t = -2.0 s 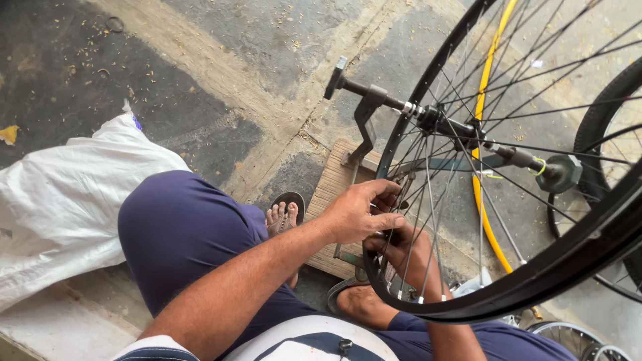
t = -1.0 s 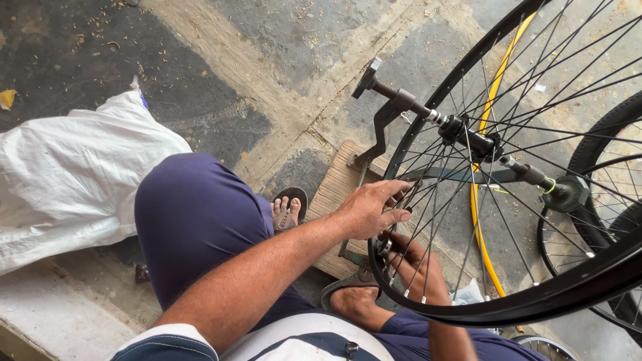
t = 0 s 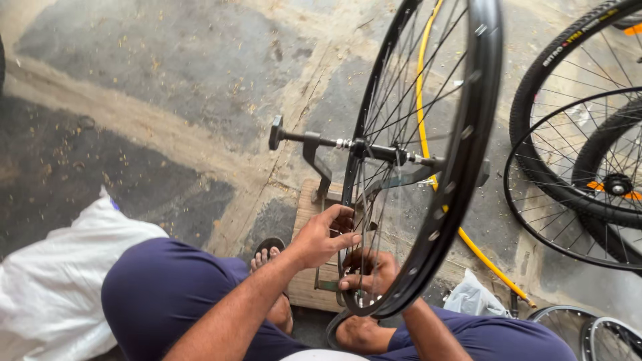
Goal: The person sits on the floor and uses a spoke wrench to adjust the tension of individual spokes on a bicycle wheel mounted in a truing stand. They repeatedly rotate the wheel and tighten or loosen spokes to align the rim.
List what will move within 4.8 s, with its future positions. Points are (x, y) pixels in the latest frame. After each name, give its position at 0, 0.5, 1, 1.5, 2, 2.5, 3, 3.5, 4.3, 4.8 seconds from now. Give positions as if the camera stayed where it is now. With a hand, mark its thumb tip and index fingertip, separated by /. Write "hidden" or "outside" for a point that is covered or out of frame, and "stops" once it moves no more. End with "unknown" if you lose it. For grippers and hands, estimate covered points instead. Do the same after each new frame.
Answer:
small round metal spoke wrench: (367, 248) (380, 238) (381, 275) (370, 275) (372, 271) (374, 276) (381, 265) (364, 260) stops
left hand: (359, 238)/(352, 216) (384, 327)/(375, 291) (342, 315)/(342, 297) (343, 317)/(346, 296) (343, 317)/(346, 294) (346, 314)/(347, 294) (363, 330)/(356, 304) (368, 236)/(359, 215) (375, 242)/(362, 222) (373, 245)/(363, 226)
right hand: (345, 283)/(348, 265) (376, 247)/(381, 242) (385, 274)/(382, 267) (373, 277)/(367, 283) (372, 283)/(369, 273) (377, 270)/(372, 277) (385, 267)/(383, 253) (364, 259)/(365, 252) (356, 268)/(360, 254) (359, 276)/(365, 260)

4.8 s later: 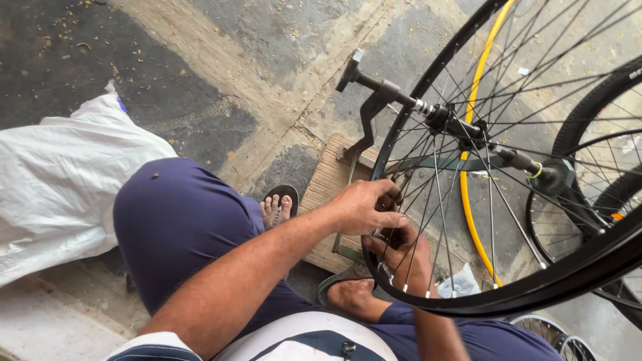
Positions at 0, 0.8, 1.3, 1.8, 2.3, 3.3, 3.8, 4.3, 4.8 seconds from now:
small round metal spoke wrench: (383, 236) (382, 237) (396, 237) (412, 237) (385, 238) (382, 235) (392, 242) (402, 248) (404, 243)
left hand: (406, 223)/(395, 200) (404, 219)/(391, 177) (408, 222)/(393, 180) (403, 205)/(396, 201) (385, 246)/(393, 231) (387, 241)/(375, 220) (398, 224)/(399, 214) (399, 199)/(388, 204) (396, 184)/(389, 183)
right hand: (372, 246)/(381, 233) (384, 240)/(384, 226) (375, 239)/(383, 228) (414, 243)/(414, 226) (393, 249)/(394, 232) (379, 274)/(383, 261) (381, 234)/(385, 226) (404, 253)/(402, 234) (407, 248)/(407, 230)

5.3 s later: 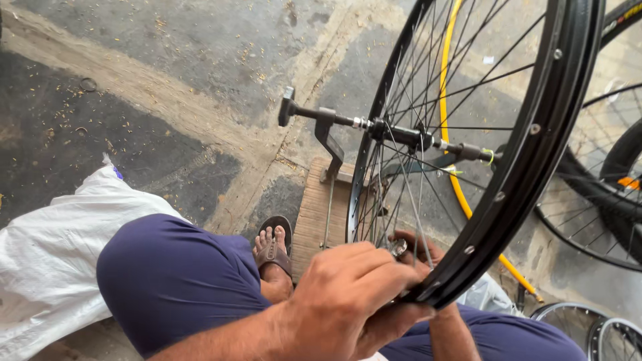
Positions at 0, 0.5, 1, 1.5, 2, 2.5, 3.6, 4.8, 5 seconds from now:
black spoked bicycle wheel without tire: (401, 135) (399, 138) (401, 136) (416, 132) (417, 131) (410, 133) (417, 132) stops
small round metal spoke wrench: (397, 248) (395, 247) (387, 251) (380, 258) (376, 251) (387, 279) (376, 251) (369, 244) (355, 224)
left hand: (417, 323)/(407, 289) (343, 307)/(347, 285) (360, 317)/(357, 292) (383, 235)/(374, 211) (382, 231)/(375, 208) (391, 246)/(381, 232) (372, 232)/(376, 224) (368, 241)/(375, 231) (362, 230)/(362, 220)
right hand: (403, 257)/(404, 238) (399, 250)/(397, 232) (388, 255)/(384, 239) (383, 260)/(383, 247) (371, 254)/(370, 245) (407, 279)/(392, 254) (376, 255)/(376, 242) (382, 297)/(385, 285) (389, 304)/(394, 293)

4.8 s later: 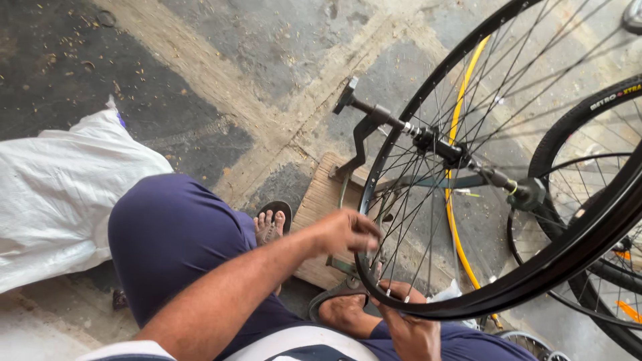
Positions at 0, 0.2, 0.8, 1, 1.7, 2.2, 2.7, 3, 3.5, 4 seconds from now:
small round metal spoke wrench: (372, 246) (361, 225) (370, 258) (376, 270) (368, 252) (382, 250) (372, 260) stops
left hand: (373, 243)/(379, 235) (367, 231)/(367, 222) (374, 259)/(380, 249) (372, 267)/(389, 264) (371, 255)/(363, 245) (375, 246)/(383, 239) (365, 259)/(374, 248) (376, 273)/(374, 255) (387, 262)/(373, 242) (380, 275)/(374, 257)
right hand: (376, 298)/(380, 288) (384, 306)/(390, 297) (397, 315)/(406, 301) (418, 315)/(429, 299) (381, 303)/(387, 295) (390, 308)/(404, 298) (375, 299)/(383, 286) (379, 302)/(388, 291) (374, 293)/(376, 286) (382, 301)/(383, 288)

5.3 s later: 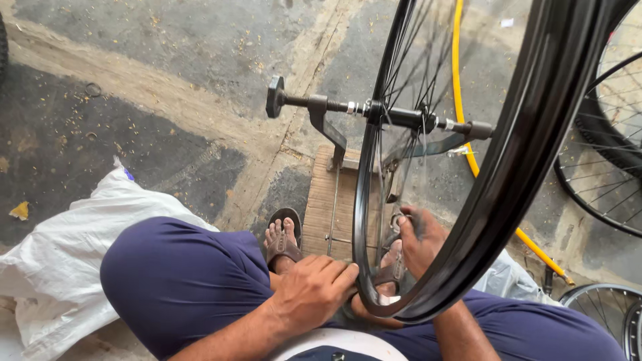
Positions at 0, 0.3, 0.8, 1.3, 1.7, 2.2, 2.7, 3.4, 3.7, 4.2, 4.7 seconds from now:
black spoked bicycle wheel without tire: (402, 117) (402, 118) (403, 118) (400, 117) (420, 110) stops
small round metal spoke wrench: (399, 222) (398, 224) (396, 223) (387, 229) (390, 239) (385, 242) (381, 242) (395, 241) (393, 242) (388, 247) (387, 259)
left hand: (356, 289)/(356, 268) (352, 298)/(358, 276) (363, 310)/(362, 287) (368, 287)/(364, 262) (386, 225)/(381, 198) (388, 224)/(381, 197) (390, 225)/(382, 197) (393, 229)/(381, 187) (394, 228)/(381, 186) (392, 229)/(381, 189) (395, 236)/(381, 193)
right hand: (403, 218)/(405, 208) (401, 218)/(405, 207) (399, 222)/(402, 212) (391, 231)/(389, 218) (395, 242)/(390, 233) (389, 246)/(383, 233) (376, 244)/(385, 238) (397, 242)/(396, 228) (410, 247)/(399, 226) (390, 250)/(387, 231) (405, 262)/(391, 235)

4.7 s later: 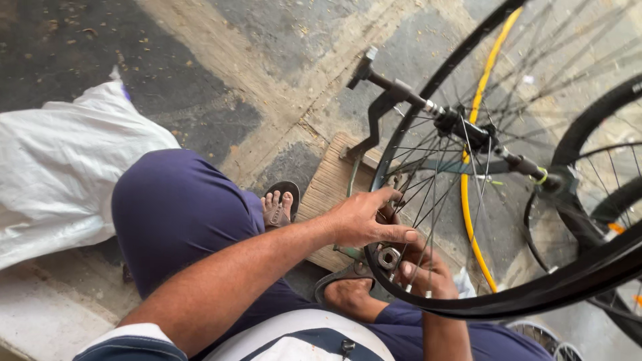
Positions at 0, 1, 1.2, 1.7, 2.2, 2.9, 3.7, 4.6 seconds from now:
black spoked bicycle wheel without tire: (466, 130) (465, 130) (464, 129) (461, 130) (449, 127) (496, 134) (450, 132) (459, 132)
small round metal spoke wrench: (388, 258) (380, 237) (384, 234) (393, 265) (376, 233) (382, 219) (403, 231) (394, 232)
left hand: (411, 238)/(394, 195) (389, 216)/(389, 209) (390, 243)/(384, 228) (393, 266)/(408, 264) (381, 238)/(368, 223) (442, 284)/(433, 258) (353, 287)/(364, 265) (368, 297)/(379, 275)
right hand: (406, 265)/(395, 237) (383, 242)/(384, 228) (391, 254)/(396, 236) (393, 298)/(401, 286) (372, 265)/(376, 254) (380, 230)/(387, 217) (407, 234)/(408, 220) (399, 239)/(398, 222)

